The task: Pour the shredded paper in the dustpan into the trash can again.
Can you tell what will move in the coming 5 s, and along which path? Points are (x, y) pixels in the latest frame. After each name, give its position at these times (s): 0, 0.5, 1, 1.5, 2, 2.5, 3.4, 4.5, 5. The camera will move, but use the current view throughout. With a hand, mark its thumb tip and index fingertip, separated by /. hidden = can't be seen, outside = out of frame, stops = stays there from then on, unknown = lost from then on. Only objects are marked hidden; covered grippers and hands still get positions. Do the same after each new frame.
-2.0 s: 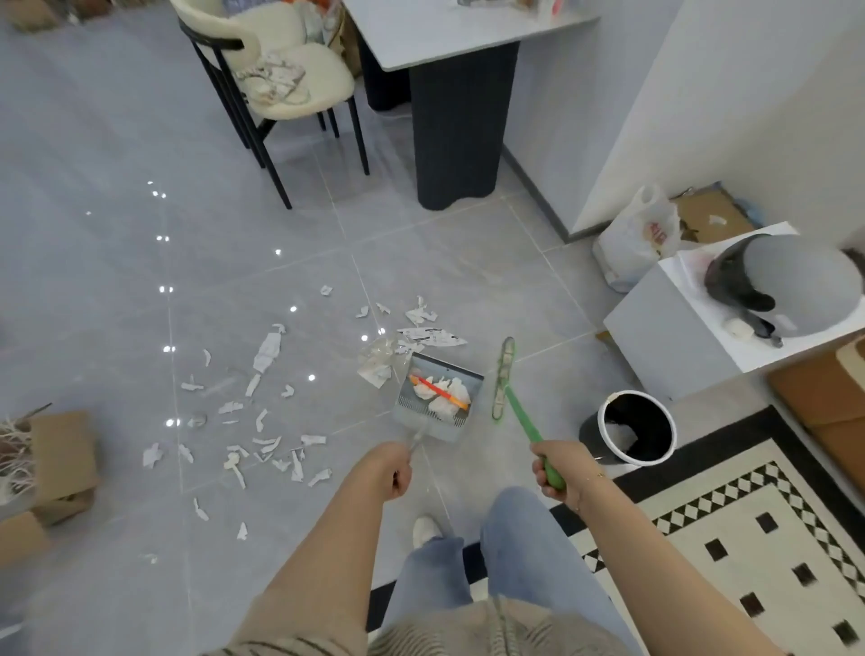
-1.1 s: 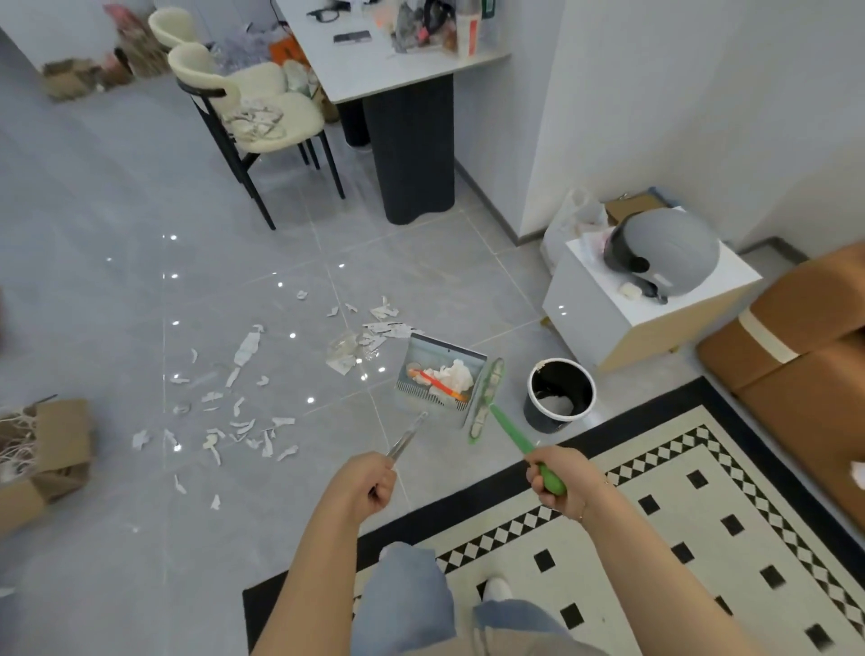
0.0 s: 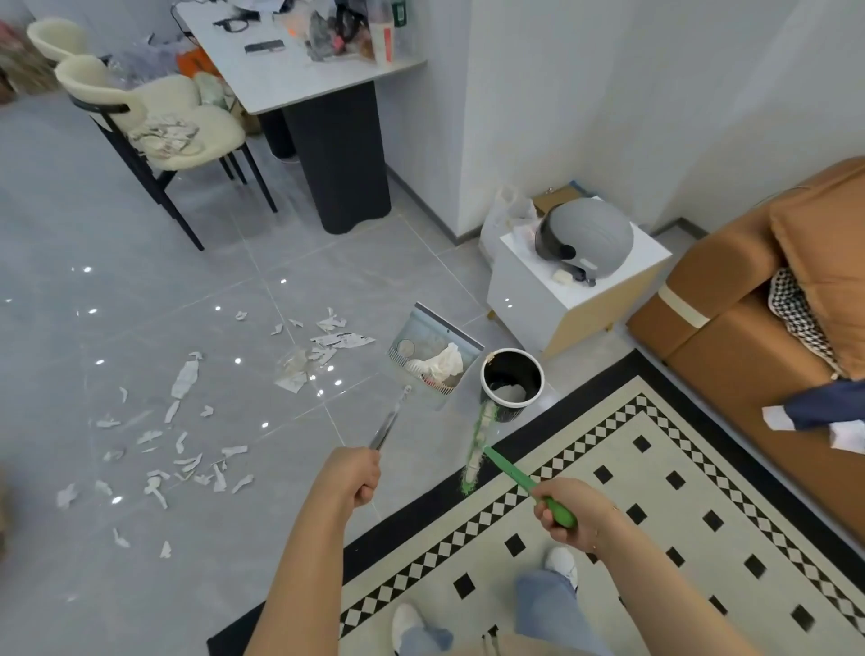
gray long-handled dustpan: (432, 354) (530, 344) (548, 341) (561, 324) (569, 321) (556, 321) (544, 331) (537, 308) (532, 307)
green broom: (497, 460) (579, 443) (609, 443) (619, 426) (617, 400) (585, 392) (597, 401) (592, 396) (594, 394)
orange stick wrapper: hidden hidden hidden hidden hidden hidden (495, 368) (493, 361) (495, 385)
crumpled white paper wad: (438, 363) (471, 377) (477, 377) (489, 355) (497, 360) (480, 362) (480, 370) (473, 338) (466, 342)
left hand: (374, 469)/(382, 471) (488, 446)/(488, 454) (505, 426)/(495, 431) (518, 426)/(507, 427) (542, 410)/(550, 419) (530, 404)/(537, 407) (517, 429)/(516, 444) (516, 421)/(507, 437) (513, 425)/(510, 442)
right hand: (533, 498)/(530, 499) (622, 465)/(613, 469) (650, 458)/(639, 458) (652, 449)/(640, 450) (638, 431)/(633, 436) (616, 416)/(605, 418) (623, 434)/(617, 436) stops

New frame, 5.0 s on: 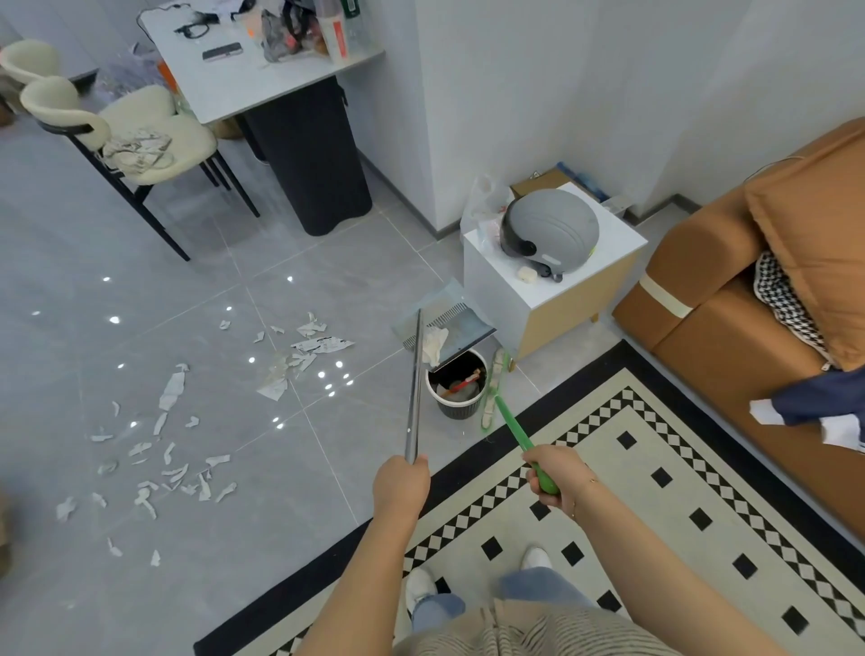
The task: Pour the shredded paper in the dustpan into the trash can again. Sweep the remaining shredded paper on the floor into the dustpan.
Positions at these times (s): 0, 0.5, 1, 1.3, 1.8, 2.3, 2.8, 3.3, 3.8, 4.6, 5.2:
gray long-handled dustpan: (442, 326) (457, 344) (443, 329) (439, 317) (383, 356) (297, 425) (225, 439) (192, 367) (188, 309) (190, 315) (172, 344)
green broom: (508, 417) (514, 430) (511, 422) (508, 419) (487, 420) (422, 468) (323, 469) (276, 351) (261, 273) (255, 280) (247, 297)
crumpled white paper wad: (434, 345) (456, 369) (449, 362) (454, 392) (454, 392) (454, 392) (454, 392) hidden hidden hidden hidden
left hand: (417, 454)/(417, 471) (426, 460)/(426, 472) (416, 460)/(413, 474) (417, 459)/(422, 471) (358, 435)/(361, 432) (287, 480)/(278, 479) (220, 500)/(217, 486) (194, 407)/(181, 401) (193, 333)/(173, 329) (179, 346)/(166, 340) (161, 385)/(148, 375)
right hand: (527, 459)/(527, 461) (533, 468)/(531, 471) (532, 463)/(530, 464) (528, 459)/(528, 462) (504, 458)/(504, 459) (435, 497)/(432, 495) (348, 489)/(347, 488) (304, 376)/(298, 375) (290, 281)/(295, 287) (283, 270)/(288, 276) (275, 293)/(280, 297)

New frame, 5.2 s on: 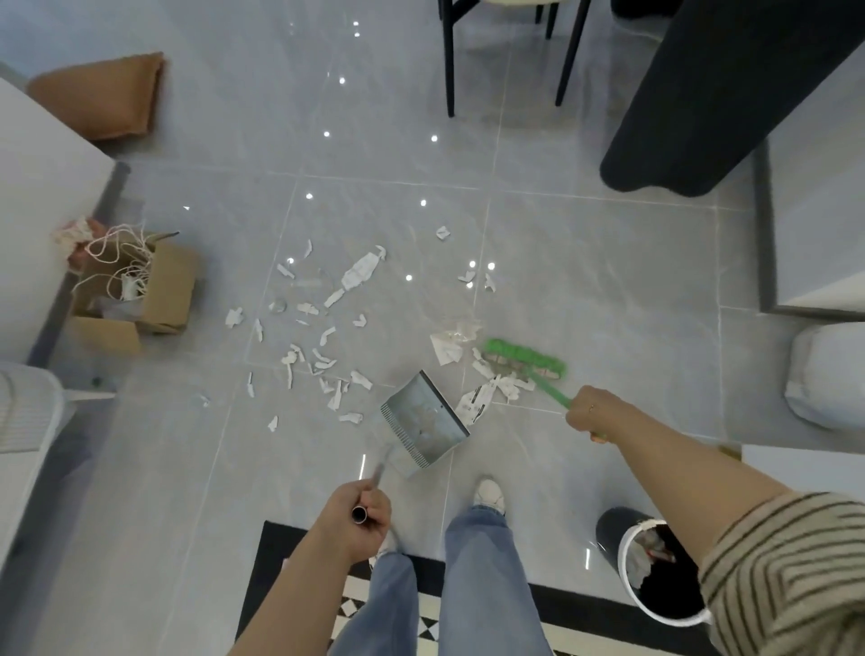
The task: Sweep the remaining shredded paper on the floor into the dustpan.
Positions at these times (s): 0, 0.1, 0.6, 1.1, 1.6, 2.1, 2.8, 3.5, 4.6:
gray long-handled dustpan: (419, 425) (415, 433) (408, 441) (382, 449) (366, 474) (330, 503) (302, 522) (290, 528) (272, 510)
green broom: (537, 377) (537, 391) (493, 360) (499, 381) (516, 395) (503, 487) (354, 540) (340, 542) (365, 481)
pile of white paper scraps: (484, 383) (484, 383) (484, 383) (484, 383) (484, 383) (484, 383) (376, 474) (373, 475) (359, 465)
left hand: (378, 484)/(373, 482) (377, 489)/(373, 491) (361, 508)/(357, 511) (357, 500)/(352, 504) (329, 524)/(328, 525) (281, 531)/(274, 533) (250, 540)/(236, 544) (248, 539)/(239, 540) (223, 534)/(201, 537)
right hand: (583, 419)/(580, 418) (602, 426)/(599, 430) (551, 391)/(548, 392) (571, 403)/(570, 397) (570, 445)/(564, 444) (522, 550)/(512, 561) (412, 615)/(412, 597) (375, 595)/(373, 603) (430, 534)/(438, 513)

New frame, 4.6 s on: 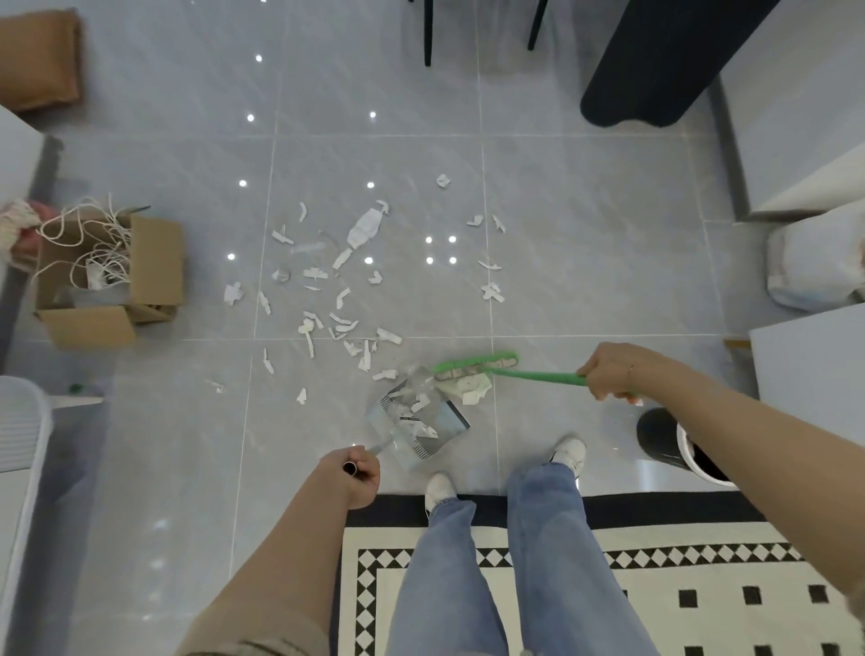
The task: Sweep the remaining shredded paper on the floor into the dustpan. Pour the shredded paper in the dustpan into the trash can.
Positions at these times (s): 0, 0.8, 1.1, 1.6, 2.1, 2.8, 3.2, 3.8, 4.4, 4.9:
gray long-handled dustpan: (418, 418) (409, 429) (409, 431) (402, 433) (400, 431) (418, 450) (454, 471) (660, 574) outside outside
green broom: (507, 372) (478, 428) (485, 374) (474, 437) (481, 414) (520, 441) (565, 467) (759, 600) outside outside
pile of white paper scraps: (416, 411) (415, 424) (413, 424) (407, 435) (401, 428) (417, 446) (454, 470) (661, 570) outside outside
left hand: (369, 454)/(356, 454) (369, 459)/(359, 456) (370, 460)/(365, 453) (369, 460)/(360, 456) (369, 459)/(357, 458) (396, 483)/(391, 488) (432, 509)/(434, 508) (617, 618)/(620, 639) outside outside
right hand: (603, 393)/(590, 383) (558, 466)/(552, 460) (544, 402)/(541, 403) (561, 461)/(552, 458) (523, 461)/(522, 465) (578, 524)/(565, 509) (619, 552)/(603, 528) outside/(810, 649) outside outside

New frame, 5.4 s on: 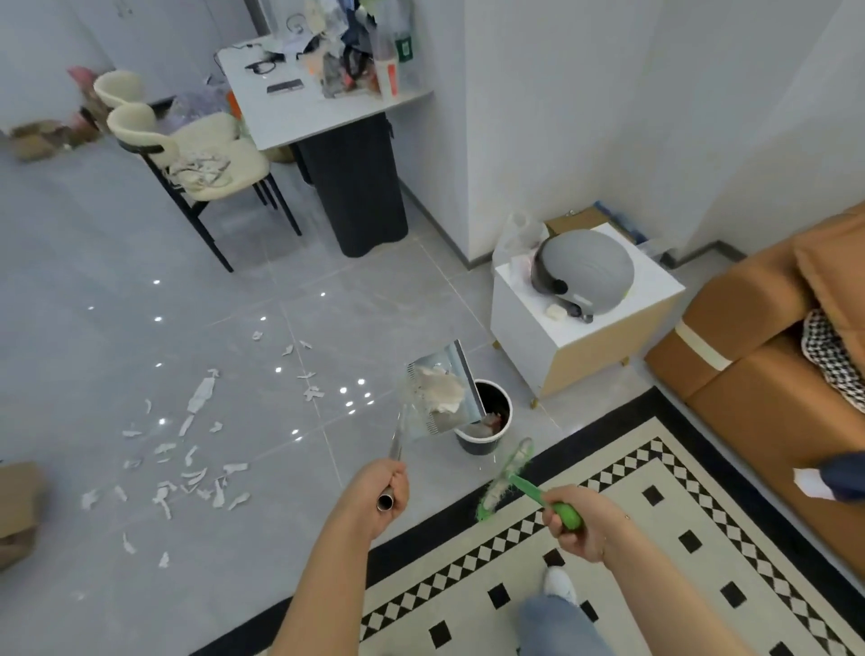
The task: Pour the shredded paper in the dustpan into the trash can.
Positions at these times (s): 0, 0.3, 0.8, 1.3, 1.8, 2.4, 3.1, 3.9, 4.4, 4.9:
gray long-handled dustpan: (438, 392) (482, 369) (507, 357) (508, 363) (498, 367) (503, 367) (498, 347) (492, 349) (476, 340) (457, 352)
green broom: (522, 486) (569, 447) (570, 413) (572, 428) (571, 440) (568, 446) (568, 436) (576, 413) (569, 418) (553, 392)
pile of white paper scraps: (439, 391) (450, 389) (478, 401) (478, 400) (470, 397) (479, 395) (483, 396) (475, 415) stops
left hand: (404, 472)/(407, 473) (466, 454)/(475, 455) (490, 464)/(490, 463) (485, 468)/(492, 469) (486, 481)/(489, 486) (485, 492)/(488, 494) (488, 475)/(492, 475) (475, 461)/(475, 463) (472, 457)/(475, 450) (452, 447)/(457, 444)
right hand: (543, 507)/(540, 510) (588, 466)/(583, 468) (592, 434)/(591, 436) (593, 453)/(595, 455) (593, 467)/(593, 471) (589, 469)/(586, 473) (591, 468)/(589, 470) (613, 475)/(601, 453) (614, 478)/(594, 460) (565, 447)/(559, 444)

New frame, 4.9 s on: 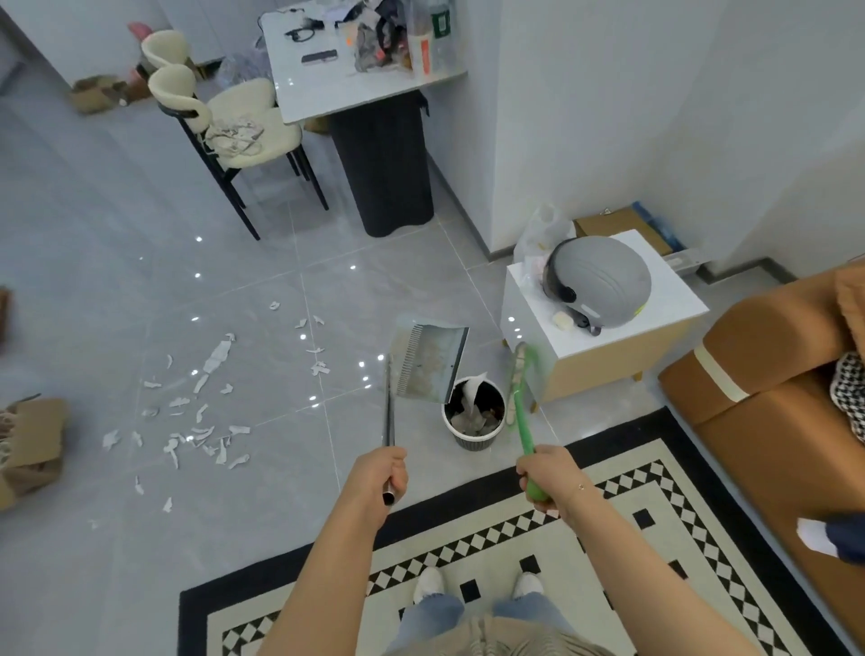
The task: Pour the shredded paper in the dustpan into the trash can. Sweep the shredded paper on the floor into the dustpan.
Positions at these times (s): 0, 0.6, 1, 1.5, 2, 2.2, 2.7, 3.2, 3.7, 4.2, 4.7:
gray long-handled dustpan: (424, 363) (325, 402) (331, 395) (343, 381) (348, 394) (346, 395) (342, 403) (308, 397) (225, 410) (184, 340) (140, 262)
green broom: (522, 414) (454, 403) (457, 388) (452, 389) (452, 380) (435, 417) (451, 384) (387, 383) (292, 380) (247, 317) (219, 251)
left hand: (406, 457)/(408, 456) (322, 464)/(308, 459) (313, 447)/(311, 437) (331, 442)/(323, 436) (336, 448)/(330, 441) (334, 455)/(328, 447) (334, 456)/(333, 445) (292, 453)/(290, 441) (195, 459)/(190, 455) (158, 391)/(186, 388) (132, 304)/(121, 294)
right hand: (524, 473)/(519, 468) (490, 468)/(479, 453) (482, 455)/(477, 435) (490, 430)/(483, 425) (483, 434)/(479, 421) (473, 461)/(470, 455) (484, 444)/(478, 427) (415, 434)/(427, 437) (331, 427)/(333, 429) (288, 353)/(285, 351) (245, 270)/(251, 273)

